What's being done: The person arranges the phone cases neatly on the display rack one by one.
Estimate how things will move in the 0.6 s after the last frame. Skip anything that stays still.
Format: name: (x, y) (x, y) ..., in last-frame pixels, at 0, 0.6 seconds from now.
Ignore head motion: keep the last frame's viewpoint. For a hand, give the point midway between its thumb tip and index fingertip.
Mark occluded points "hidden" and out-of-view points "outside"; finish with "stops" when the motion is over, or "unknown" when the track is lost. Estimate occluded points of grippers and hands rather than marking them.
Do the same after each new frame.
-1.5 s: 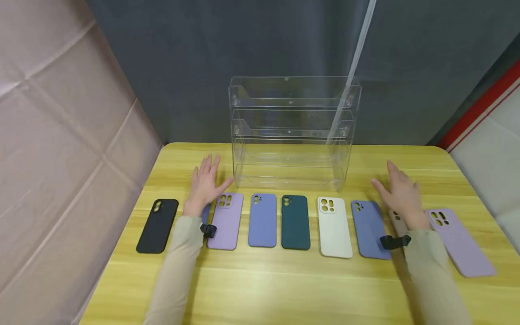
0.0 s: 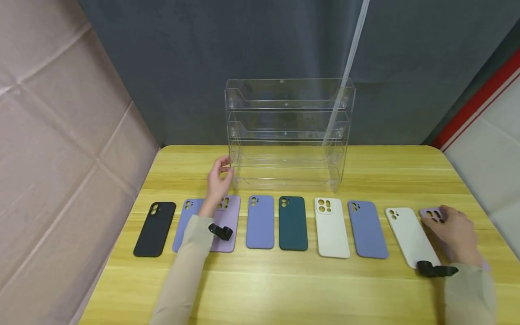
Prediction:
left hand: (229, 163) (229, 151)

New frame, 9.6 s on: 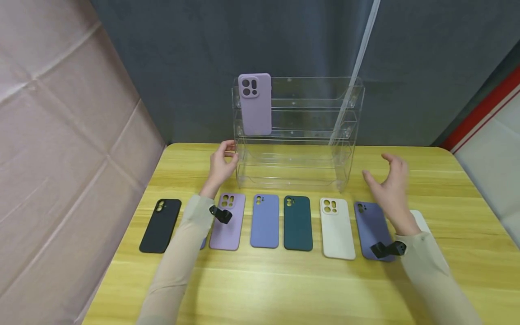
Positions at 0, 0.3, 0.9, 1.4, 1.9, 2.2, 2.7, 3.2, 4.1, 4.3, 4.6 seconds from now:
white phone case with two lens holes: (423, 234) (423, 234) (423, 234) (423, 234) (417, 238) (417, 231) (416, 215) (412, 196) (372, 161) (364, 154) (347, 142)
right hand: (377, 163) (392, 178) (410, 204) (408, 211) (408, 211) (409, 204) (412, 188) (409, 167) (370, 131) (359, 125) (342, 110)

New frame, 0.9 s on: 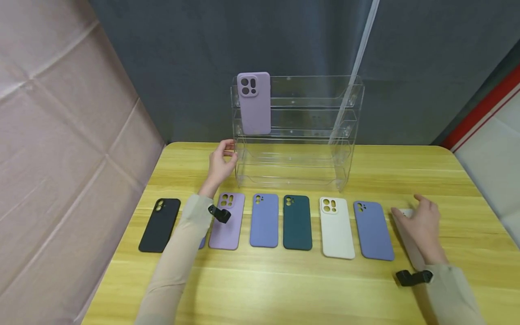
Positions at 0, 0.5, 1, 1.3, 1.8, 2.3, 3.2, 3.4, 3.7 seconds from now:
white phone case with two lens holes: (418, 239) (418, 239) (416, 238) (416, 230) (416, 214) (412, 196) (371, 160) (362, 154) (346, 141)
right hand: (409, 203) (408, 210) (407, 210) (409, 203) (412, 187) (409, 166) (369, 130) (358, 124) (341, 109)

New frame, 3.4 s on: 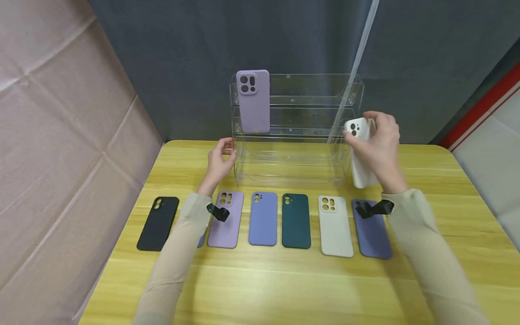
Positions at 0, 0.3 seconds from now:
white phone case with two lens holes: (362, 153) (346, 140)
right hand: (358, 122) (341, 108)

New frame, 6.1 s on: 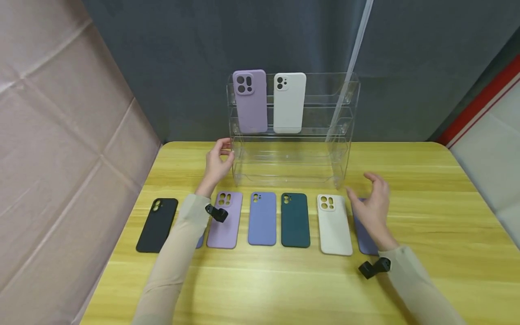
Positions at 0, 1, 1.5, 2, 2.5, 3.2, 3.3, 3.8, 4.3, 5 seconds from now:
periwinkle blue phone case: (370, 227) (370, 227) (370, 227) (369, 223) (370, 211) (364, 180) (361, 174) (351, 140) (341, 99) (333, 81)
right hand: (359, 183) (366, 204) (366, 204) (368, 203) (370, 189) (366, 157) (364, 151) (352, 114) (345, 67) (341, 52)

